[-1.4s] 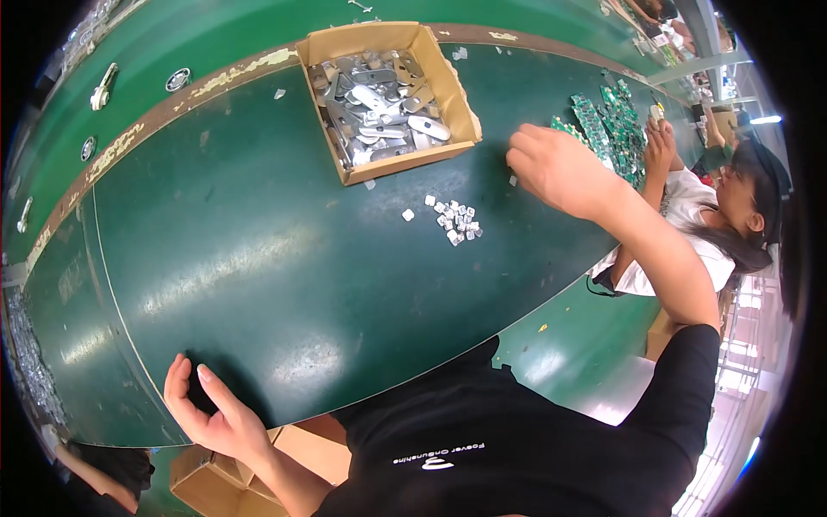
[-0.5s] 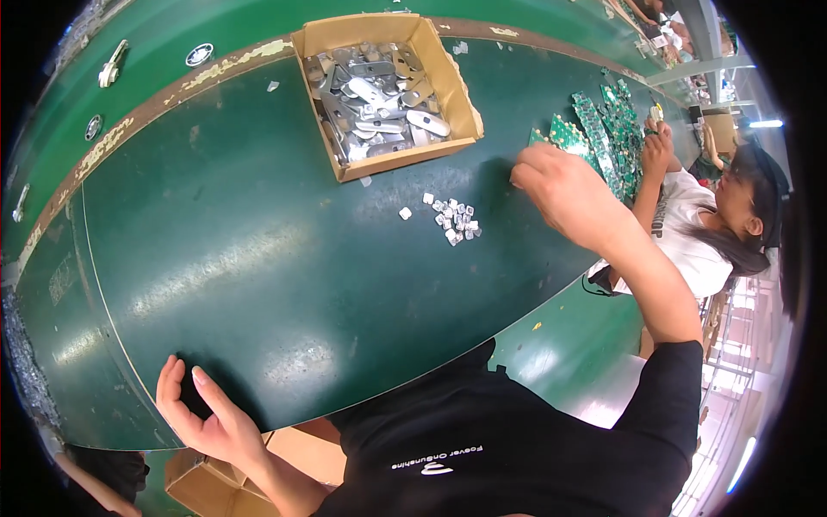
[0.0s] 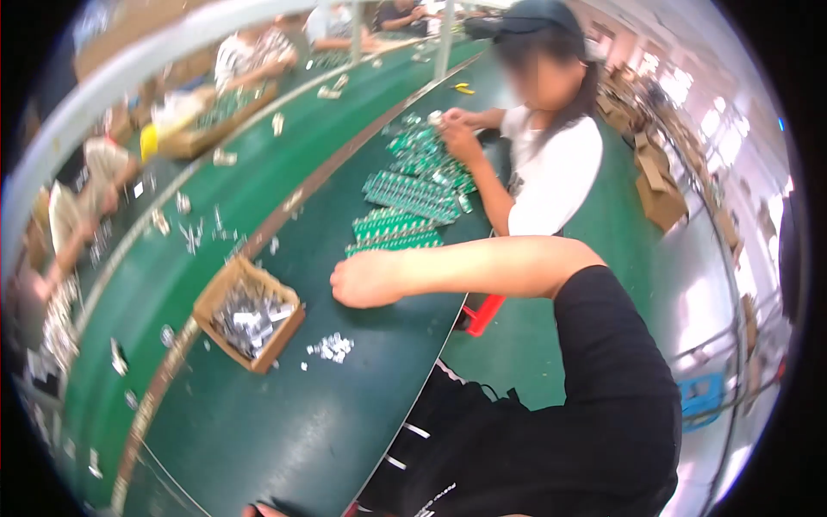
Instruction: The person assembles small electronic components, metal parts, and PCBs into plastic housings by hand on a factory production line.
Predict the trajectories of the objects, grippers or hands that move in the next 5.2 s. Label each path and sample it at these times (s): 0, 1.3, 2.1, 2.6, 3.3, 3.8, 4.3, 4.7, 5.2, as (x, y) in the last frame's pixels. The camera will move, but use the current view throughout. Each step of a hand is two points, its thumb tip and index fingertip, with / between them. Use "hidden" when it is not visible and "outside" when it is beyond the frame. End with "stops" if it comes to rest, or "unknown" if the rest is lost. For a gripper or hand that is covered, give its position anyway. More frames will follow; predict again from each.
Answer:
small white square piece: hidden (366, 266) (447, 272) (439, 230) hidden hidden hidden hidden hidden
left hand: (261, 505)/(252, 509) (254, 495)/(243, 498) (256, 501)/(247, 503) (269, 509)/(262, 510) (273, 509)/(266, 513) (273, 515)/outside (274, 512)/(266, 515) stops
right hand: (356, 297)/(354, 290) (372, 270)/(371, 266) (452, 271)/(447, 273) (444, 222)/(442, 227) (271, 154)/(273, 149) (279, 149)/(278, 147) (283, 237)/(284, 231) (286, 236)/(287, 236) (292, 212)/(294, 212)

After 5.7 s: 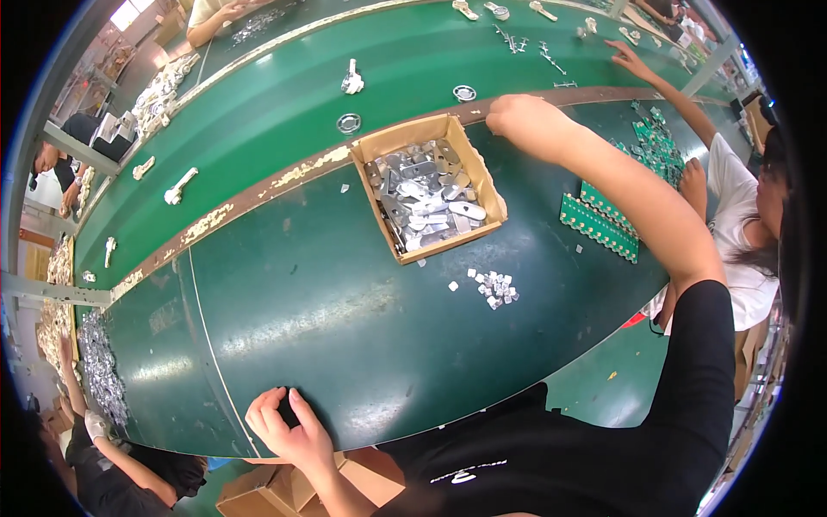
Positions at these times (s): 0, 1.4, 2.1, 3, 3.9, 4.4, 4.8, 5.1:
left hand: (290, 396)/(282, 395) (289, 399)/(281, 401) (292, 396)/(282, 395) (292, 397)/(286, 395) (291, 385)/(278, 386) (281, 376)/(265, 372) stops
right hand: (506, 131)/(502, 130) (541, 46)/(539, 47) (469, 139)/(458, 133) (506, 202)/(510, 192) (464, 211)/(467, 204) (439, 195)/(438, 192) (432, 211)/(431, 208) (426, 216)/(423, 208)

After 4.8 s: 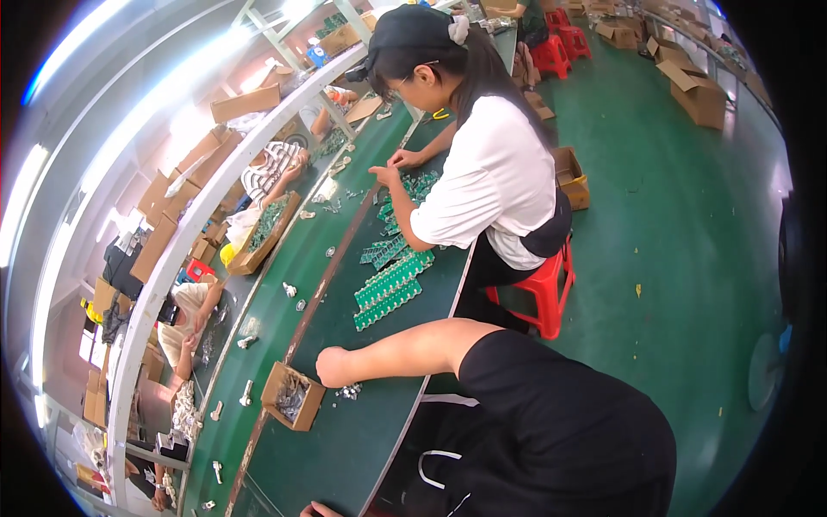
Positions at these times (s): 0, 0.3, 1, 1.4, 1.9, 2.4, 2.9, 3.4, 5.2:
left hand: (313, 501)/(311, 507) (315, 502)/(311, 507) (317, 503)/(316, 508) (319, 505)/(317, 507) outside unknown
right hand: (338, 378)/(340, 377) (338, 383)/(337, 380) (345, 384)/(343, 380) (333, 333)/(336, 332) (327, 281)/(332, 281) (310, 221)/(313, 219) (326, 287)/(328, 281) (297, 336)/(297, 335) (283, 308)/(283, 305)

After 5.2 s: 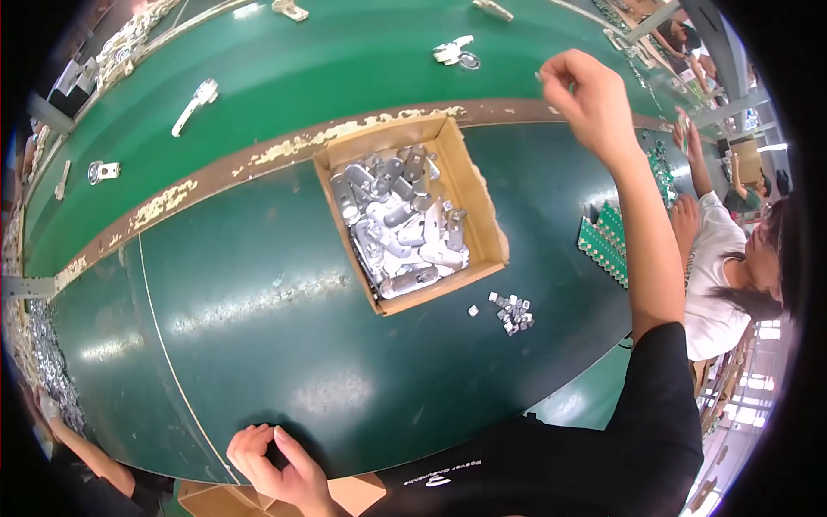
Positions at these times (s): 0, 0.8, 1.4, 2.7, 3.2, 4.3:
left hand: (273, 434)/(271, 434) (277, 426)/(271, 429) (276, 427)/(271, 431) (278, 433)/(283, 369) (123, 385)/(123, 377) (281, 431)/(245, 396)
right hand: (551, 80)/(553, 76) (535, 53)/(542, 54) (569, 81)/(564, 75) (352, 440)/(293, 435) (421, 445)/(414, 426) (568, 338)/(563, 332)

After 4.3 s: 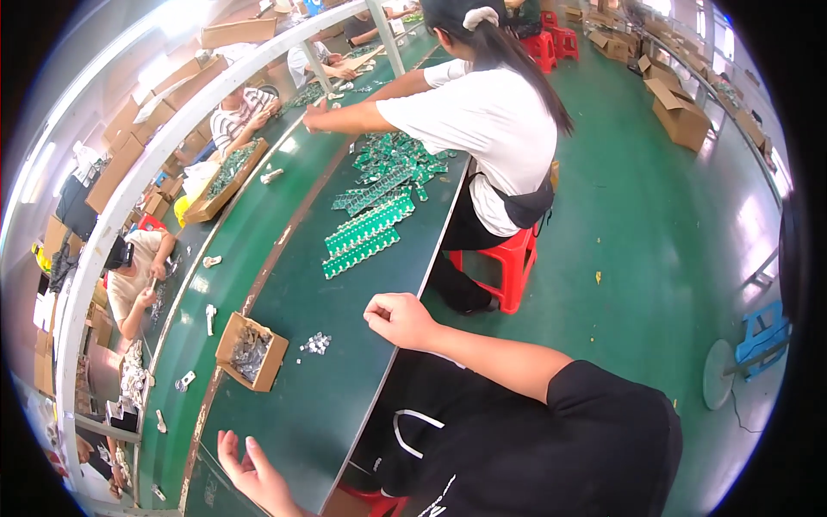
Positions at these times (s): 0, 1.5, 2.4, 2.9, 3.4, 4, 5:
cardboard box of silver plates: (252, 352) (233, 379) (248, 420) stops
left hand: (245, 442)/(228, 432) (253, 407)/(242, 403) (331, 465)/(314, 460) (338, 468)/(325, 464) (348, 472)/(327, 464) (348, 470)/(333, 464) (351, 466)/(340, 463)
right hand: (368, 317)/(371, 317) (301, 350)/(298, 347) (289, 349)/(291, 347) (268, 325)/(274, 324) (254, 340)/(254, 339) (251, 352)/(248, 351) (236, 303)/(238, 299)

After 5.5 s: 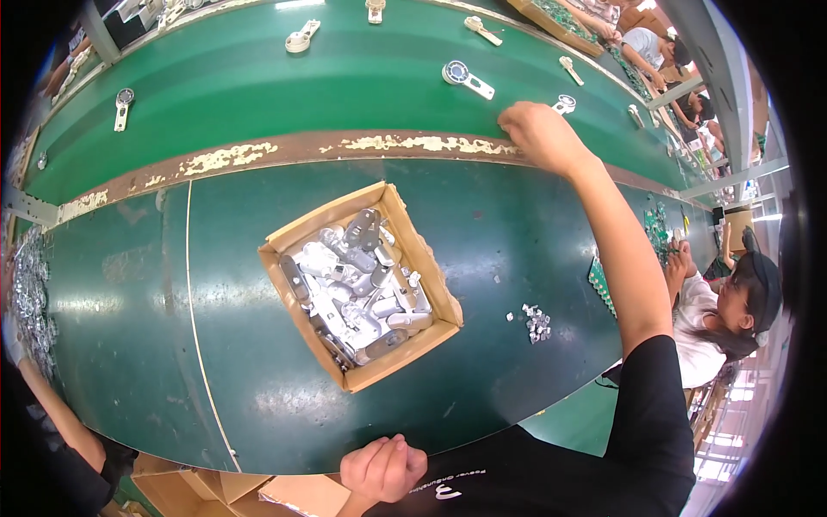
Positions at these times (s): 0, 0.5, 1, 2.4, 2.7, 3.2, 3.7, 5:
left hand: (401, 444)/(402, 440) (398, 444)/(401, 441) (396, 444)/(400, 440) (394, 439)/(394, 435) (394, 440)/(396, 436) (385, 437)/(391, 434) (384, 435)/(385, 432) (386, 421)/(371, 411)
right hand: (511, 124)/(507, 123) (523, 120)/(524, 120) (533, 131)/(533, 130) (555, 120)/(547, 114) (559, 110)/(554, 110) (511, 261)/(512, 255) (488, 290)/(496, 288) (525, 369)/(518, 365)

